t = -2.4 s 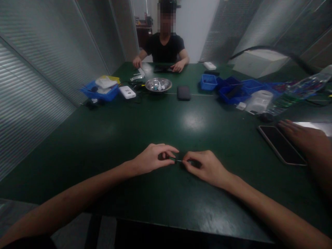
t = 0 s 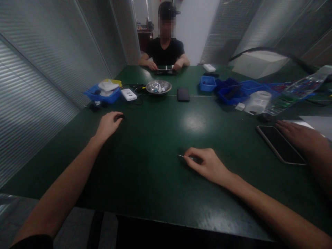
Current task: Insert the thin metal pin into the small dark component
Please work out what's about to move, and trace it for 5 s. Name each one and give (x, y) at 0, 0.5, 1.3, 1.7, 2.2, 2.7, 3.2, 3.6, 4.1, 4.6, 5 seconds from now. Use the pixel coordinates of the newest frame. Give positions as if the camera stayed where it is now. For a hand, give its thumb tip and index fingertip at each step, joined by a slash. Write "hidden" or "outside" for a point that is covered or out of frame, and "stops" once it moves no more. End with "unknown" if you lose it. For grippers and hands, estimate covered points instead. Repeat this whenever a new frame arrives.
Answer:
small dark component: (121, 117) (121, 117) (122, 117) (122, 117) (122, 117) (121, 118) (120, 118) (120, 117) (121, 117) (170, 148) (172, 150)
left hand: (122, 119)/(124, 115) (121, 118)/(122, 115) (120, 118)/(125, 116) (120, 118)/(125, 117) (120, 117)/(123, 114) (121, 119)/(123, 117) (122, 120)/(122, 117) (122, 120)/(121, 112) (121, 119)/(122, 118) (165, 150)/(170, 149) (169, 153)/(171, 153)

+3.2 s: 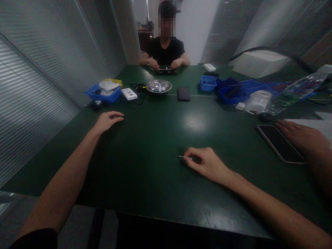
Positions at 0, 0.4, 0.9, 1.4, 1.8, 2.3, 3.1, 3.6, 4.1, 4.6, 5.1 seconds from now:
thin metal pin tool: (185, 157) (185, 157) (185, 157) (185, 156) (184, 153) (180, 153) (184, 152) stops
small dark component: (121, 117) (121, 116) (122, 116) (170, 147) (172, 149) (171, 149) (140, 126) (126, 120) stops
left hand: (123, 119)/(123, 116) (123, 119)/(122, 112) (122, 118)/(123, 117) (166, 148)/(170, 148) (170, 151)/(171, 152) (171, 154)/(177, 143) (137, 129)/(142, 121) (121, 123)/(117, 122) (121, 118)/(120, 115) (126, 120)/(126, 117) (127, 121)/(127, 118)
right hand: (186, 159)/(185, 162) (186, 159)/(186, 162) (186, 159)/(186, 162) (186, 157)/(185, 160) (184, 155)/(183, 157) (180, 155)/(180, 157) (185, 154)/(183, 156) stops

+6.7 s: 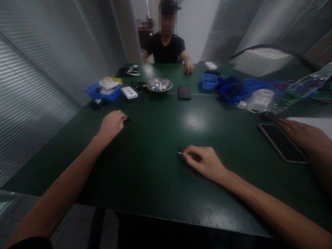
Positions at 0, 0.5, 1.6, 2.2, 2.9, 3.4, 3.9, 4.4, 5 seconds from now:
small dark component: (128, 119) (128, 120) (175, 151) (174, 151) (132, 122) (119, 120) stops
left hand: (125, 120)/(127, 120) (126, 122)/(128, 121) (174, 155)/(176, 150) (176, 156)/(177, 151) (131, 124)/(133, 116) (113, 124)/(109, 123) (112, 118)/(110, 114) (120, 120)/(120, 117) (122, 121)/(120, 117)

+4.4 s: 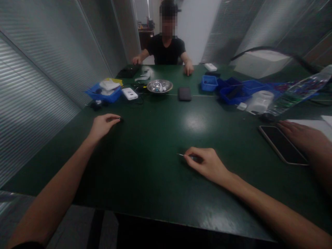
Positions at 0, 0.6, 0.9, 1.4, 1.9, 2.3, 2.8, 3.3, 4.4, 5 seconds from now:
small dark component: (121, 120) (122, 121) (122, 121) (145, 132) (172, 152) (173, 153) (173, 153) (130, 121) (117, 117) (119, 118)
left hand: (120, 121)/(120, 118) (122, 122)/(120, 119) (121, 121)/(120, 118) (143, 134)/(144, 131) (173, 157)/(178, 153) (173, 157)/(178, 151) (173, 159)/(179, 152) (129, 124)/(133, 117) (111, 118)/(111, 114) (119, 118)/(118, 116)

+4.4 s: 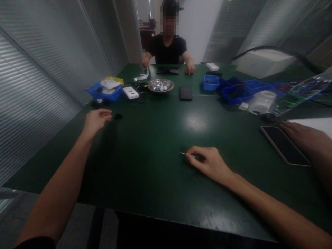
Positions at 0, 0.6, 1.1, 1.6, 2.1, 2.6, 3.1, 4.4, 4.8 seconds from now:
small dark component: (118, 116) (120, 116) (120, 116) (123, 117) (125, 117) (176, 153) (173, 153) (131, 119) (122, 116)
left hand: (112, 117)/(112, 113) (120, 117)/(119, 115) (120, 116)/(118, 114) unknown

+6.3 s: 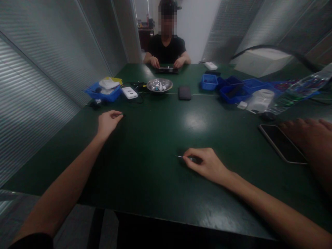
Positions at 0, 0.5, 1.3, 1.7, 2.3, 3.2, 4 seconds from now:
small dark component: (123, 116) (123, 116) (124, 117) (126, 117) (173, 154) (171, 154) (125, 118)
left hand: (123, 116)/(121, 114) (123, 116)/(121, 114) (123, 116)/(123, 117) (127, 119)/(128, 119) (173, 158)/(175, 155) (171, 158)/(175, 156) (121, 120)/(126, 116)

